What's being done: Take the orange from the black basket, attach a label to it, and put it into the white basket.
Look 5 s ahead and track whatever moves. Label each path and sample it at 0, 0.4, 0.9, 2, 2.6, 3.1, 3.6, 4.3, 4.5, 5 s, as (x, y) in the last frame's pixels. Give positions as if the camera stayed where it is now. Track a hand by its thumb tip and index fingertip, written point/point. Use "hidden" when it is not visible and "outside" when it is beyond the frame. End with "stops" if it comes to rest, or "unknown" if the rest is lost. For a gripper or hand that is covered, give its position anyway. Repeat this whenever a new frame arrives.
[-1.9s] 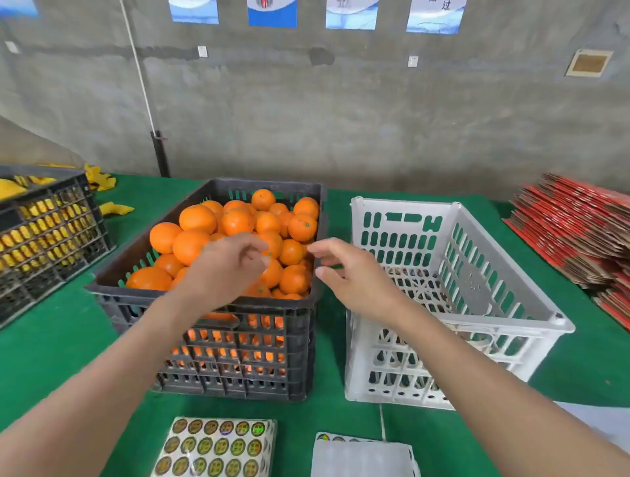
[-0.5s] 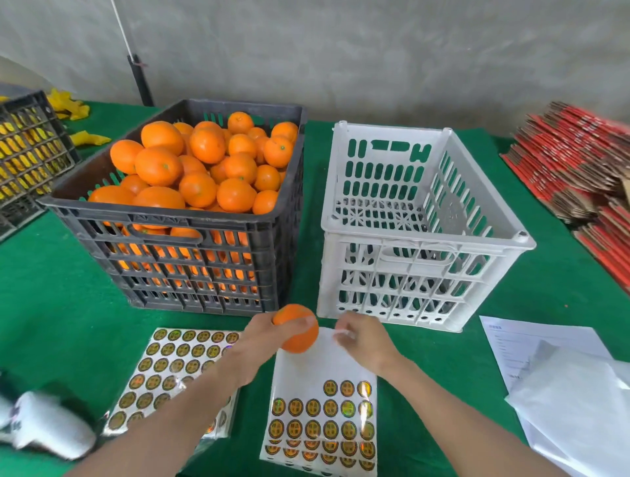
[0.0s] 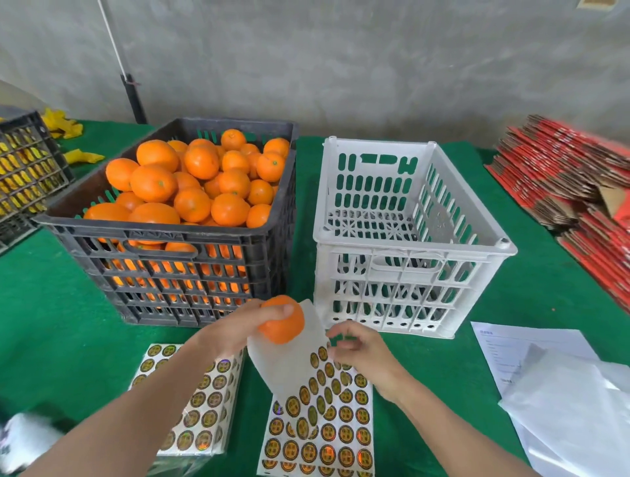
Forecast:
orange: (281, 319) (271, 303) (274, 309) (261, 317) (270, 317) (266, 321) (279, 358) (289, 301) (291, 280) (316, 229)
partly used sticker sheet: (298, 372) (300, 354) (305, 356) (325, 348) (309, 337) (303, 352) (309, 360) (310, 366) stops
round gold sticker: hidden hidden hidden hidden hidden (321, 345) (328, 342) (309, 307) (316, 290) (338, 246)
left hand: (298, 315)/(293, 314) (267, 289)/(298, 303) (262, 288)/(301, 306) (259, 296)/(290, 313) (273, 309)/(296, 313) (262, 309)/(294, 316) (303, 364)/(288, 342) (294, 299)/(305, 293) (303, 281)/(307, 273) (335, 220)/(319, 228)
right hand: (326, 351)/(324, 336) (313, 351)/(314, 328) (319, 340)/(316, 326) (350, 329)/(352, 328) (324, 345)/(316, 329) (317, 355)/(317, 343) (332, 343)/(331, 348) (307, 298)/(311, 299) (307, 282)/(317, 282) (308, 257)/(311, 215)

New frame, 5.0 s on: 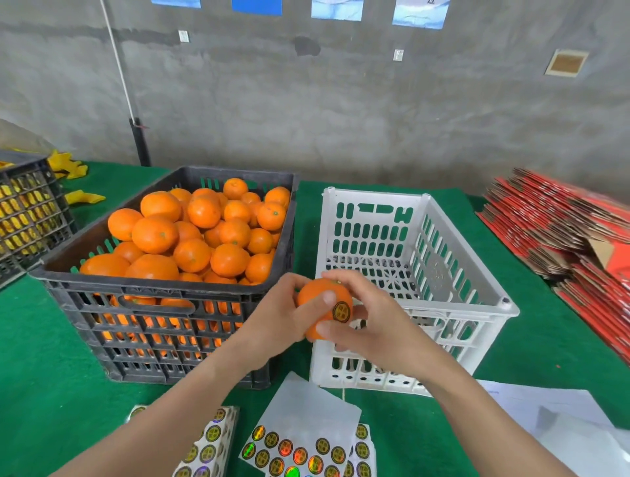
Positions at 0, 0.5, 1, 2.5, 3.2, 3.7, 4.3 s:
orange: (324, 308) (362, 288) (343, 331) stops
orange: (229, 260) (229, 260) (235, 260) (315, 395) (297, 358) (302, 344) (311, 354)
partly used sticker sheet: (303, 431) (303, 431) (303, 431) (307, 422) (281, 421) (300, 427) (298, 436)
round gold sticker: hidden hidden hidden hidden (333, 388) (324, 364) (321, 370)
left hand: (339, 286)/(321, 288) (234, 240)/(241, 240) (231, 276)/(236, 243) (328, 416)/(337, 376) (300, 359)/(323, 350) (299, 319)/(321, 344) (312, 341)/(323, 358)
right hand: (311, 325)/(314, 279) (360, 305)/(349, 285) (338, 290)/(335, 268) (323, 383)/(319, 384) (334, 384)/(326, 380) (324, 366)/(323, 359) (311, 364)/(333, 331)

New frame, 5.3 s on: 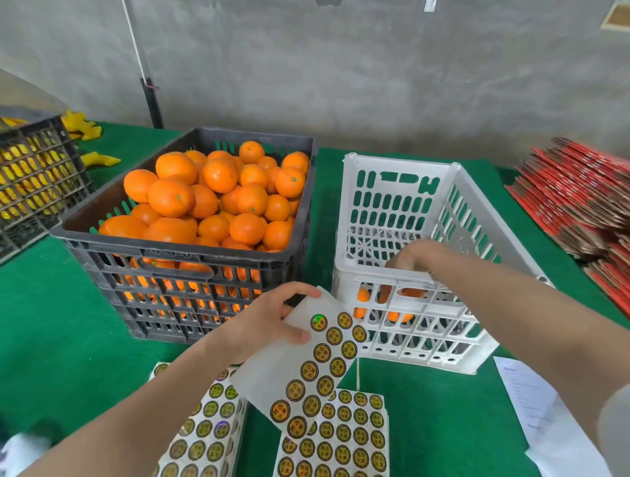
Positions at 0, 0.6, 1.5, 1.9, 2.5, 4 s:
orange: (406, 300) (399, 323) stops
orange: (247, 228) (247, 228) (247, 228) (247, 228) (255, 209) (325, 241)
partly used sticker sheet: (300, 362) (296, 399) (300, 422) (305, 390) stops
round gold sticker: (319, 322) (330, 355) (338, 356) (290, 193) (280, 192) (345, 243)
left hand: (308, 343)/(319, 298) (317, 367)/(340, 317) (330, 385)/(338, 382) (251, 223)/(257, 210) (268, 208)/(265, 200) (331, 216)/(348, 205)
right hand: (388, 297)/(385, 283) (329, 353)/(321, 337) (339, 360)/(338, 366) (293, 218)/(287, 193) (284, 212)/(278, 191) (341, 238)/(349, 245)

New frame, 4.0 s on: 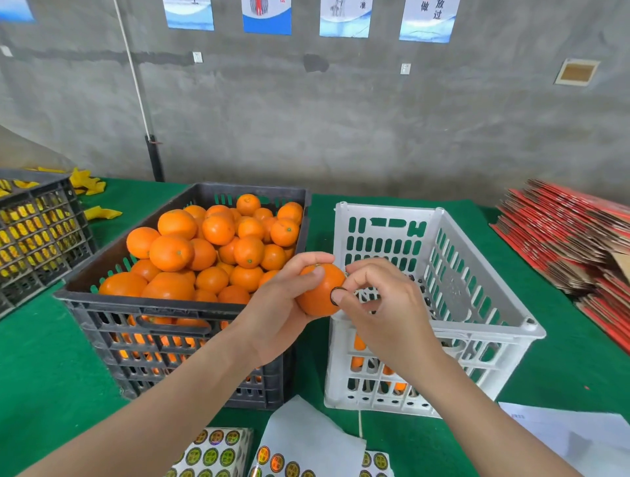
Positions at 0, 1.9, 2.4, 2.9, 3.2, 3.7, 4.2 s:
orange: (320, 289) (381, 332) stops
orange: hidden (260, 220) (317, 353) (299, 388) (291, 391) (312, 393) (314, 400)
partly used sticker sheet: (307, 445) (306, 452) (308, 452) (313, 427) (301, 427) (288, 439) (290, 445)
left hand: (323, 271)/(339, 259) (276, 214)/(267, 208) (338, 364)/(329, 354) (317, 390)/(313, 390) (310, 391)/(306, 392) (330, 383)/(334, 378) (331, 385)/(328, 399)
right hand: (334, 290)/(342, 297) (307, 385)/(312, 392) (307, 431)/(327, 436) (350, 379)/(350, 358) (352, 419)/(344, 401) (347, 427)/(339, 418) (348, 434)/(342, 438)

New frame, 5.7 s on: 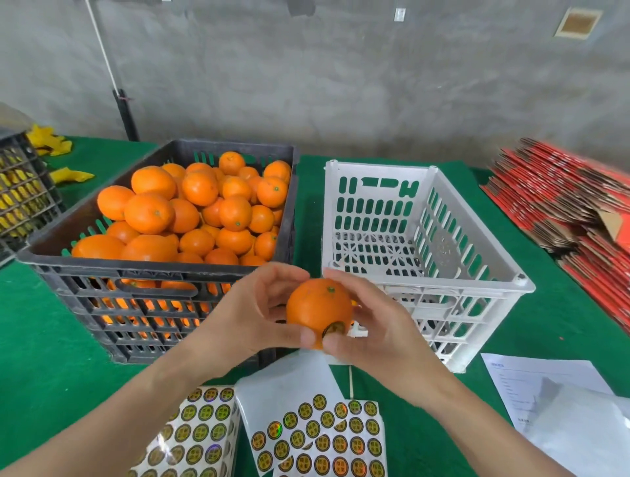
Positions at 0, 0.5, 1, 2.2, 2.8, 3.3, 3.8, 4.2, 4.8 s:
orange: (319, 313) (361, 254) (352, 268) stops
orange: (235, 212) (235, 212) (235, 209) (306, 361) (321, 338) (311, 336) (308, 344) (311, 354) (304, 369)
partly used sticker sheet: (290, 408) (290, 408) (290, 408) (296, 409) (303, 397) (294, 389) (291, 399) (290, 408) (292, 430)
round gold sticker: hidden hidden hidden hidden hidden hidden (327, 385) (327, 398) (347, 377)
left hand: (324, 348)/(313, 277) (214, 191)/(232, 185) (225, 222)/(244, 191) (322, 364)/(325, 356) (327, 330)/(337, 324) (317, 331)/(329, 333) (314, 338)/(326, 336) (316, 352)/(332, 350) (313, 383)/(321, 359)
right hand: (311, 346)/(327, 262) (372, 264)/(354, 244) (348, 242)/(336, 222) (333, 383)/(317, 382) (333, 378)/(331, 361) (325, 380)/(334, 375) (328, 384)/(330, 382) (328, 392)/(328, 390) (348, 374)/(350, 383)

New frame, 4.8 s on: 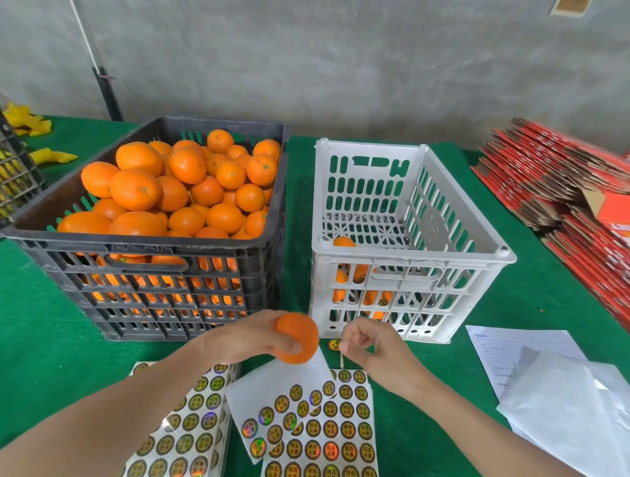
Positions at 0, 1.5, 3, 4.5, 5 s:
orange: (294, 337) (332, 254) (389, 267) stops
orange: hidden hidden (214, 173) (281, 328) (279, 327)
partly used sticker sheet: (281, 398) (281, 398) (280, 394) (309, 352) (313, 361)
round gold sticker: (336, 345) (346, 258) hidden hidden hidden
left hand: (303, 350)/(311, 331) (339, 232)/(335, 243) (243, 187)/(224, 160) (282, 322)/(299, 316) (277, 309)/(300, 327)
right hand: (337, 343)/(339, 350) (312, 292)/(318, 218) (314, 353)/(312, 342) (306, 355)/(305, 348) (306, 366)/(304, 360)

